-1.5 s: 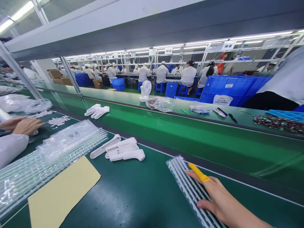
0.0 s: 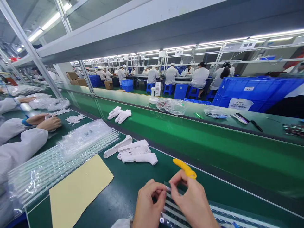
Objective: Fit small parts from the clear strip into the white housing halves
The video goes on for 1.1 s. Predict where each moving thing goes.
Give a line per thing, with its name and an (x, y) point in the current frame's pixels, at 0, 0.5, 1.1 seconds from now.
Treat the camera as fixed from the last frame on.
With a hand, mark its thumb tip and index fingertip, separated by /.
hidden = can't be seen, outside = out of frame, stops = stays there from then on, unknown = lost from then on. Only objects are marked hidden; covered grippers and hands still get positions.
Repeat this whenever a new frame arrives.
clear strip sheet of small parts: (211, 217) (212, 218) (201, 216)
left hand: (165, 190)/(169, 194) (165, 191)/(169, 194) (161, 186)/(159, 188)
right hand: (176, 182)/(172, 184) (173, 187)/(170, 188) (189, 172)/(191, 176)

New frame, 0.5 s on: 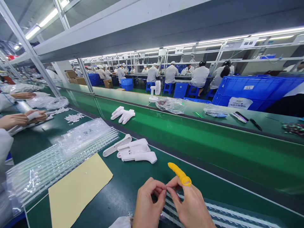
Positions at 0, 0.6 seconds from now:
clear strip sheet of small parts: (210, 215) (199, 214)
left hand: (164, 189)/(168, 192) (160, 184)/(158, 186)
right hand: (172, 185)/(169, 187) (187, 171)/(190, 174)

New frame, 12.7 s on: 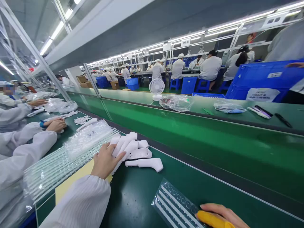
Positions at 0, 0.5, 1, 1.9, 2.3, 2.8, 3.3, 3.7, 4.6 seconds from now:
clear strip sheet of small parts: hidden hidden (179, 213) (161, 212) (171, 217) stops
large bunch of white housing halves: (122, 147) (117, 155) stops
single white housing half: (146, 163) (146, 163) (146, 163) (146, 163) (146, 164) (170, 181) (183, 194) stops
left hand: (123, 150)/(117, 146) (151, 183)/(148, 177) (167, 199)/(169, 199) (157, 207)/(163, 206) (133, 169)/(135, 163) (158, 186)/(157, 174) (173, 200)/(173, 186) (173, 202)/(171, 185) (171, 201)/(171, 187)

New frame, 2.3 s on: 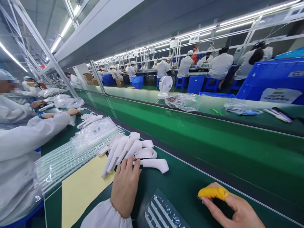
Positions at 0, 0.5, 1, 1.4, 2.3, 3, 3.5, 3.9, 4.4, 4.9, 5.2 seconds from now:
single white housing half: (151, 164) (177, 183) (190, 198) (188, 198) (189, 197) (195, 196) (199, 199) (199, 199) (192, 195) (193, 199) (193, 192)
left hand: (137, 167)/(140, 161) (163, 188)/(163, 174) (179, 204)/(180, 189) (179, 205)/(178, 188) (177, 204)/(178, 190) (171, 191)/(167, 183) (172, 185)/(169, 185) (173, 185)/(172, 188) (176, 199)/(167, 178) (177, 207)/(171, 184) (170, 197)/(166, 177)
right hand: (199, 197)/(200, 197) (214, 191)/(212, 191) (216, 194)/(203, 194) (228, 200)/(204, 195) (217, 201)/(202, 180) (227, 199)/(213, 189) (232, 198)/(217, 190) (230, 194)/(215, 186) (226, 209)/(215, 185) (224, 211)/(216, 186) (221, 202)/(213, 183)

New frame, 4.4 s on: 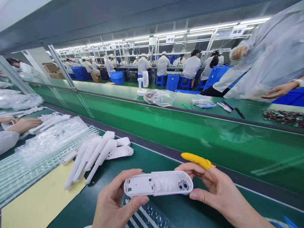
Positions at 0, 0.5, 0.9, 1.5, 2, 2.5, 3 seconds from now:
clear strip sheet of small parts: (146, 217) (146, 217) (146, 217) (146, 217) (157, 204) (169, 207) (165, 212)
single white housing half: (159, 184) (159, 187) (161, 181) (162, 175) (202, 139) (217, 143) (217, 143)
left hand: (147, 191)/(140, 172) (147, 198)/(142, 178) (143, 191)/(140, 172) (135, 199)/(131, 173) (143, 195)/(140, 197) (161, 188)/(159, 194) (161, 198)/(167, 209)
right hand: (186, 188)/(180, 169) (186, 189)/(181, 170) (185, 182)/(180, 168) (184, 174)/(178, 163) (210, 143)/(210, 139) (171, 183)/(166, 185) (167, 192)/(167, 197)

